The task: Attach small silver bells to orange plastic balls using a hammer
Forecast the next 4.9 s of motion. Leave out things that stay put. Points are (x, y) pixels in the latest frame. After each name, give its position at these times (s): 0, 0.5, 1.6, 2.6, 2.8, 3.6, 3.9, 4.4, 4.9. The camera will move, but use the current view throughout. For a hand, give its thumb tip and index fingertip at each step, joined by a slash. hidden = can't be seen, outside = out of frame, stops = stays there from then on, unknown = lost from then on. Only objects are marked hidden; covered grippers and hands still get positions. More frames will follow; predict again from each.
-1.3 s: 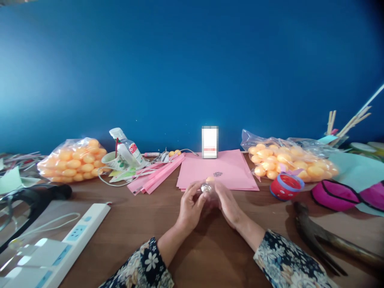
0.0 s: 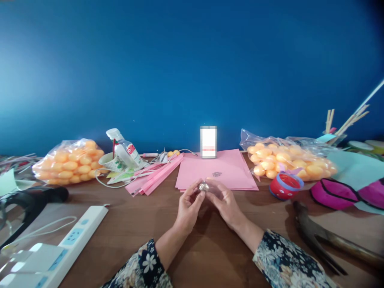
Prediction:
orange ball with silver bell: (203, 188) (203, 190) hidden (186, 154) stops
left hand: (204, 193)/(201, 179) (203, 192)/(201, 183) (185, 156)/(189, 157) (210, 179)/(208, 169) (211, 186)/(210, 175) (214, 191)/(209, 178) (209, 186)/(205, 176) (210, 186)/(206, 176) (211, 186)/(208, 177)
right hand: (207, 193)/(206, 182) (206, 195)/(204, 184) (201, 202)/(196, 198) (224, 182)/(215, 191) (227, 177)/(220, 181) (215, 182)/(211, 179) (214, 184)/(211, 177) (214, 183)/(211, 177) (215, 180)/(212, 179)

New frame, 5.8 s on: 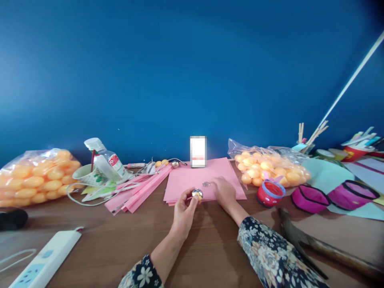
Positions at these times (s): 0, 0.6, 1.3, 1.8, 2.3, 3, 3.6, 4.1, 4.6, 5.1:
orange ball with silver bell: (197, 195) (197, 195) (197, 194) (197, 193) (198, 195) (198, 196) (199, 195) (201, 197) (196, 194) (184, 193)
right hand: (214, 182)/(210, 184) (214, 182)/(212, 182) (212, 182)/(208, 184) (212, 184)/(208, 184) (212, 184)/(209, 184) (212, 184)/(209, 184) (212, 184)/(208, 184) (212, 185)/(209, 184) (219, 181)/(217, 182) (229, 187)/(226, 187)

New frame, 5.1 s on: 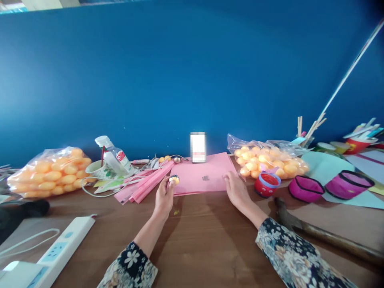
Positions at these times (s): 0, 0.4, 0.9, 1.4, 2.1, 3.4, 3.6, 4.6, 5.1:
orange ball with silver bell: (185, 185) (177, 185) (179, 190) (178, 188) (187, 187) (168, 169) (182, 174) (200, 188) (200, 188)
right hand: (227, 179)/(224, 179) (229, 176)/(226, 178) (231, 178)/(228, 176) (229, 176)/(224, 173) (211, 183)/(207, 183) (209, 192)/(207, 192) stops

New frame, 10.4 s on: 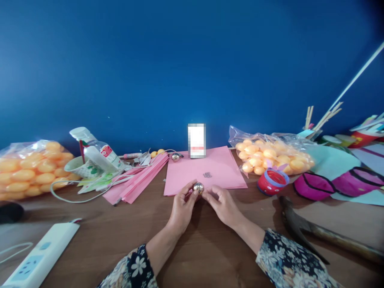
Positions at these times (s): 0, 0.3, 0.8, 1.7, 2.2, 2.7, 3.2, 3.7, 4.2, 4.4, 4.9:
right hand: (205, 193)/(203, 196) (205, 192)/(203, 196) (206, 193)/(203, 195) (204, 193)/(203, 198) (204, 193)/(203, 198) (205, 193)/(204, 197) (204, 191)/(204, 191) (205, 192)/(203, 187) (205, 194)/(201, 183) (204, 194)/(201, 184) (206, 192)/(203, 186)

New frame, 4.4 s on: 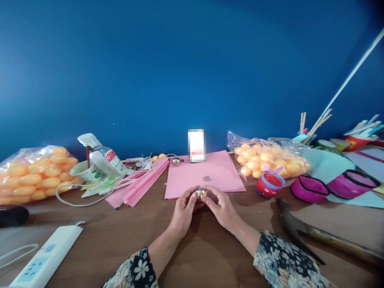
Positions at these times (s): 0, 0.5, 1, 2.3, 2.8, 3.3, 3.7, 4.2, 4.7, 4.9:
claw hammer with wooden handle: (315, 233) (315, 233) (315, 233) (330, 253) (257, 241) (243, 227) (235, 224) (243, 224) (237, 225) (246, 224)
left hand: (196, 193)/(199, 187) (199, 195)/(200, 185) (199, 193)/(198, 183) (204, 199)/(199, 184) (206, 202)/(202, 185) (206, 202)/(203, 186) (206, 202)/(203, 187) (203, 198)/(202, 184) (205, 202)/(202, 185) (205, 201)/(203, 186)
right hand: (204, 196)/(200, 187) (206, 195)/(202, 189) (214, 198)/(213, 185) (341, 266)/(332, 255) (267, 269)/(252, 248) (238, 236)/(231, 225) (233, 231)/(229, 229) (235, 230)/(229, 223) (234, 229)/(229, 225) (236, 226)/(231, 221)

